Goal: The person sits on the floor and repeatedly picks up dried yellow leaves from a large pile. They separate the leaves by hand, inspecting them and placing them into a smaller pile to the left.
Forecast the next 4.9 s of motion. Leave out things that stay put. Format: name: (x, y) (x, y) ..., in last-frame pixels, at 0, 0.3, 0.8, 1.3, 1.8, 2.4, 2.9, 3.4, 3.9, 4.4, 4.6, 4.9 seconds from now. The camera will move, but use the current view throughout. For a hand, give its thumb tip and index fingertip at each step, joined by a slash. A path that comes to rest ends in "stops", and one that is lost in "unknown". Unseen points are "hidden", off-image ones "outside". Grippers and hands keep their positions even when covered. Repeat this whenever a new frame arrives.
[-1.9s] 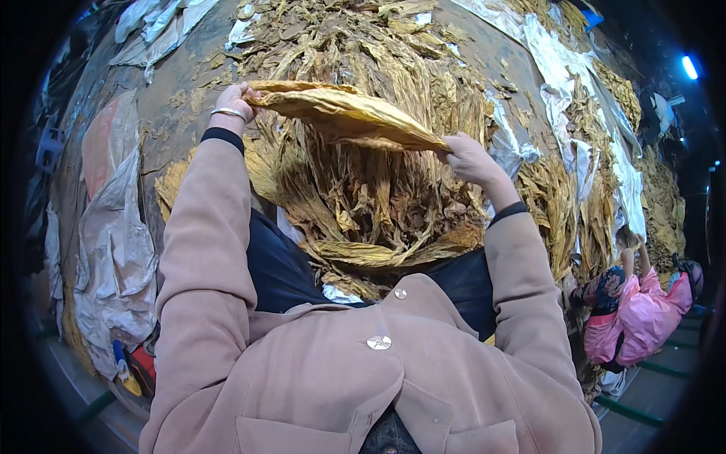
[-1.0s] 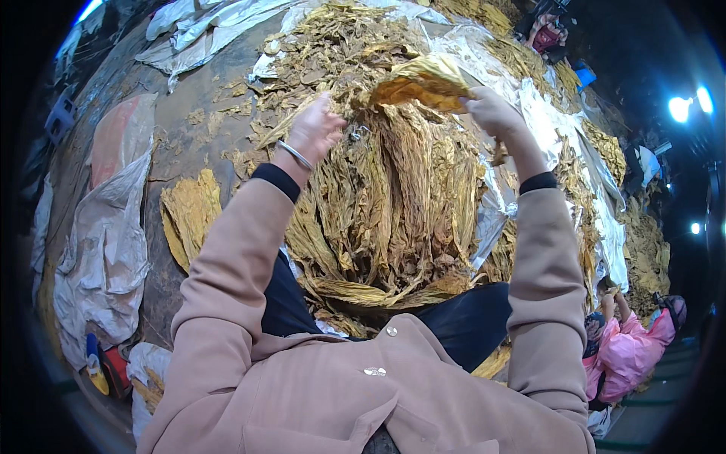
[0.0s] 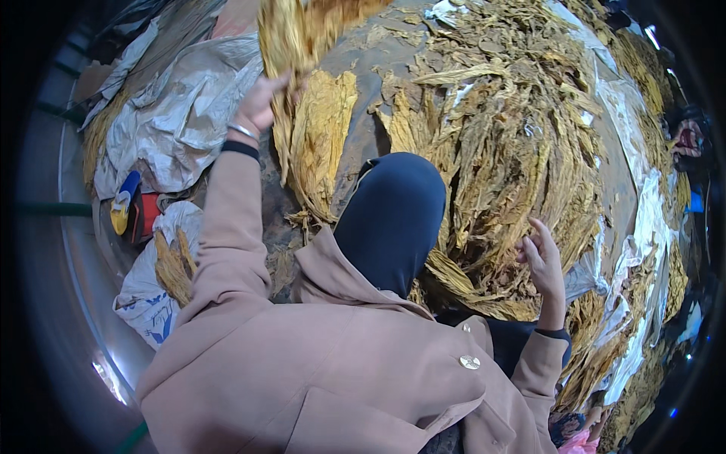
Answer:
broad golden dried leaf: (293, 40) (308, 116) (307, 120) (306, 99) (298, 88) (295, 89) (294, 90) (298, 83) (292, 82) (297, 90) (304, 94) (334, 99)
left hand: (291, 73)/(304, 70) (313, 156)/(316, 152) (295, 148)/(282, 150) (318, 132)/(298, 120) (326, 137)/(303, 124) (329, 138)/(316, 122) (328, 137)/(312, 122) (310, 134)/(306, 133) (327, 141)/(319, 128) (335, 144)/(319, 124) stops
right hand: (527, 239)/(530, 219) (520, 242)/(521, 225) (513, 238)/(514, 225) (428, 127)/(427, 121) (353, 108)/(351, 97) (329, 49)/(330, 51) (319, 123)/(316, 101) (323, 133)/(315, 109) (312, 113)/(307, 94) (316, 108)/(309, 100) (343, 68)/(344, 66) (450, 48)/(443, 48)

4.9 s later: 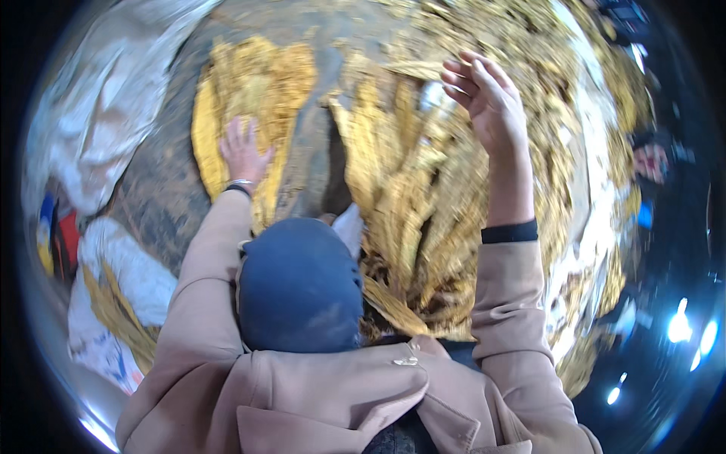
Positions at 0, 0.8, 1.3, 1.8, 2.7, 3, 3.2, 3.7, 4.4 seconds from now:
thick bunch of yellow-brown dried leaves: (459, 199) (459, 199) (470, 187) (476, 193) (609, 226) (584, 178) (567, 173) (566, 166) (527, 209)
left hand: (269, 147)/(251, 120) (324, 54)/(307, 22) (610, 282)/(615, 242) (574, 201)/(565, 194) (597, 201)/(593, 197) (607, 228)/(603, 224) (609, 232)/(606, 227) (608, 232)/(604, 232) (609, 267)/(607, 264)
right hand: (477, 65)/(462, 56) (477, 280)/(501, 280) (477, 284)/(501, 282) (487, 287)/(498, 283) (618, 298)/(631, 294) (599, 235)/(607, 230) (594, 212)/(599, 205) (593, 212)/(598, 200) (562, 284)/(570, 275)

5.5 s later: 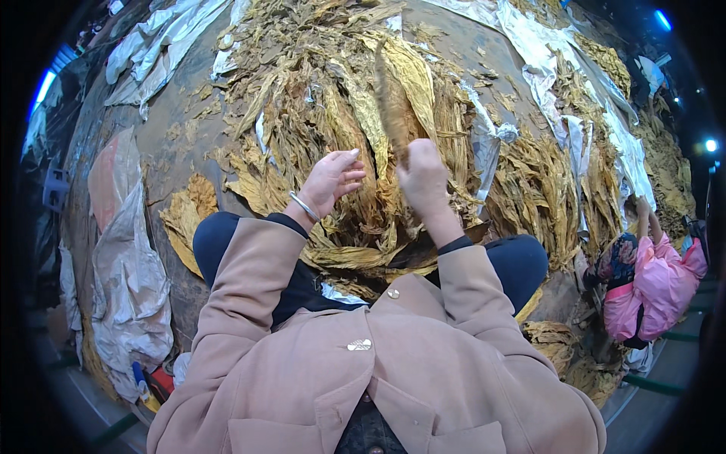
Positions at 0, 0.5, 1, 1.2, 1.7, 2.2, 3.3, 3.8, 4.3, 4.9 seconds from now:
bundle of long orange-brown dried leaves: (395, 119) (315, 152) (315, 152) (315, 153) (319, 156) (327, 156) (330, 162) (330, 159) (345, 163) (335, 168)
narrow brown dried leaf: hidden (394, 114) (402, 112) (419, 113) (427, 118) (447, 111) (415, 107) (409, 112) (409, 112) hidden
tapered pale yellow dried leaf: (415, 82) (415, 82) (415, 82) (415, 82) (415, 82) (455, 97) (444, 96) stops
wrinkled pale yellow dried leaf: (366, 113) (366, 113) (366, 113) (366, 113) (366, 113) (366, 113) (366, 113) (366, 113) (363, 133) hidden
crumpled orange dried leaf: hidden hidden hidden hidden (404, 177) (404, 177) (404, 177) (402, 188) (379, 204) (407, 171)
left hand: (355, 152)/(355, 158) (332, 143)/(345, 147) (327, 139)/(342, 147) (329, 140)/(343, 150) (332, 144)/(345, 154) (333, 145)/(346, 156) (340, 145)/(352, 158) (342, 147)/(354, 159) (358, 157)/(357, 157) (336, 156)/(338, 158)
right hand: (402, 162)/(409, 153) (405, 163)/(419, 160) (422, 158)/(426, 151) (444, 144)/(444, 141) (443, 151)/(438, 147) (462, 157)/(453, 154) (446, 147)/(447, 147) (400, 165)/(412, 164) (385, 166)/(382, 169) (440, 142)/(434, 151)

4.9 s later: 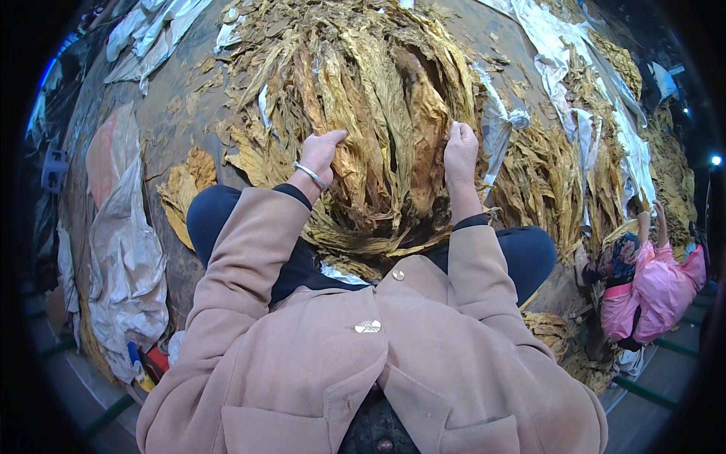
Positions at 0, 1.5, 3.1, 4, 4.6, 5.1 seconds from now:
bundle of long orange-brown dried leaves: (340, 142) (299, 127) (343, 130) (335, 132) stops
folded yellow-green dried leaf: (388, 96) (412, 81) (363, 142) (356, 151) hidden hidden
left hand: (342, 129)/(344, 132) (279, 91)/(293, 96) (318, 109)/(341, 110) (321, 111)/(334, 110) stops
right hand: (451, 121)/(445, 130) (433, 130)/(430, 110) (385, 122)/(385, 125) (418, 113)/(417, 116) (389, 136)/(411, 121) (432, 110)/(429, 107)

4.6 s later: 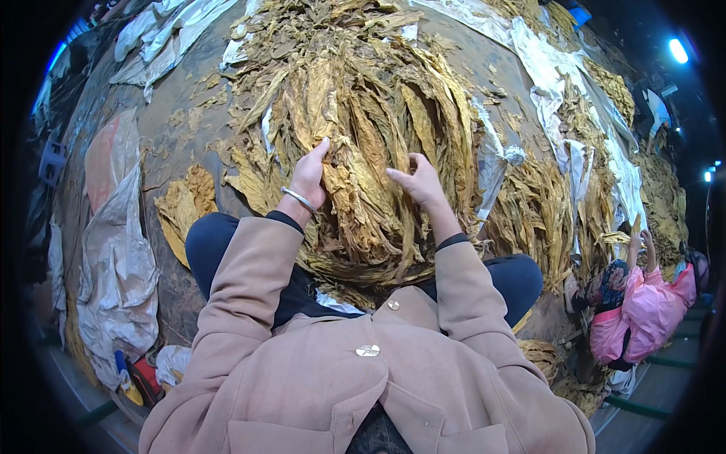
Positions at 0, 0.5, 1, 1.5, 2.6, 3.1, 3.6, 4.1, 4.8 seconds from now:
left hand: (328, 139)/(342, 141) (324, 141)/(338, 142) (338, 137)/(346, 143) (336, 147)/(340, 148) (338, 147)/(344, 148) (336, 147)/(339, 150) (338, 147)/(340, 149) (340, 149)/(340, 151) (341, 156)/(341, 155)
right hand: (390, 171)/(411, 155) (433, 148)/(429, 145) (345, 169)/(355, 164) (383, 162)/(389, 162) (408, 157)/(417, 145) (342, 192)/(342, 172) (375, 161)/(374, 153) (406, 118)/(413, 120) (442, 132)/(451, 123)

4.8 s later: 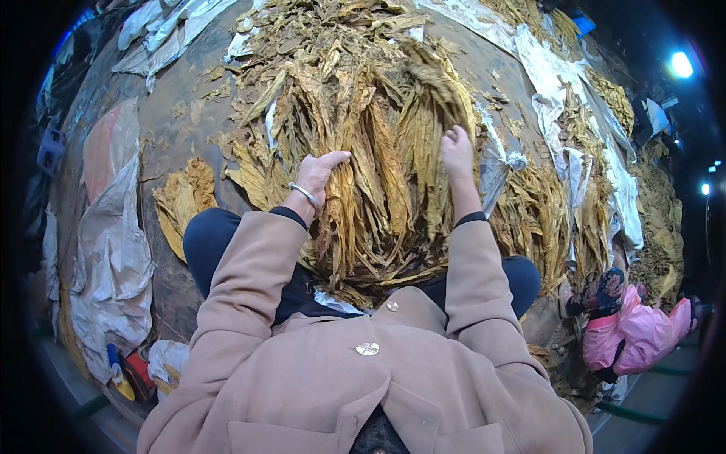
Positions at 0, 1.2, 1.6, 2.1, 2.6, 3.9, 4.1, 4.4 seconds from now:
long bright yellow dried leaf: hidden hidden (405, 123) (350, 121) (352, 146) (356, 130) (397, 119) (362, 120)
left hand: (346, 154)/(345, 154) (348, 153)/(348, 154) (345, 154)/(344, 153) (334, 135)/(350, 139) (346, 149)/(344, 149) stops
right hand: (445, 135)/(454, 126) (419, 149)/(429, 143) (415, 152)/(428, 150) (355, 173)/(363, 158) (409, 171)/(426, 166) (368, 168)/(366, 163) (397, 151)/(401, 148) (366, 161)/(358, 164)

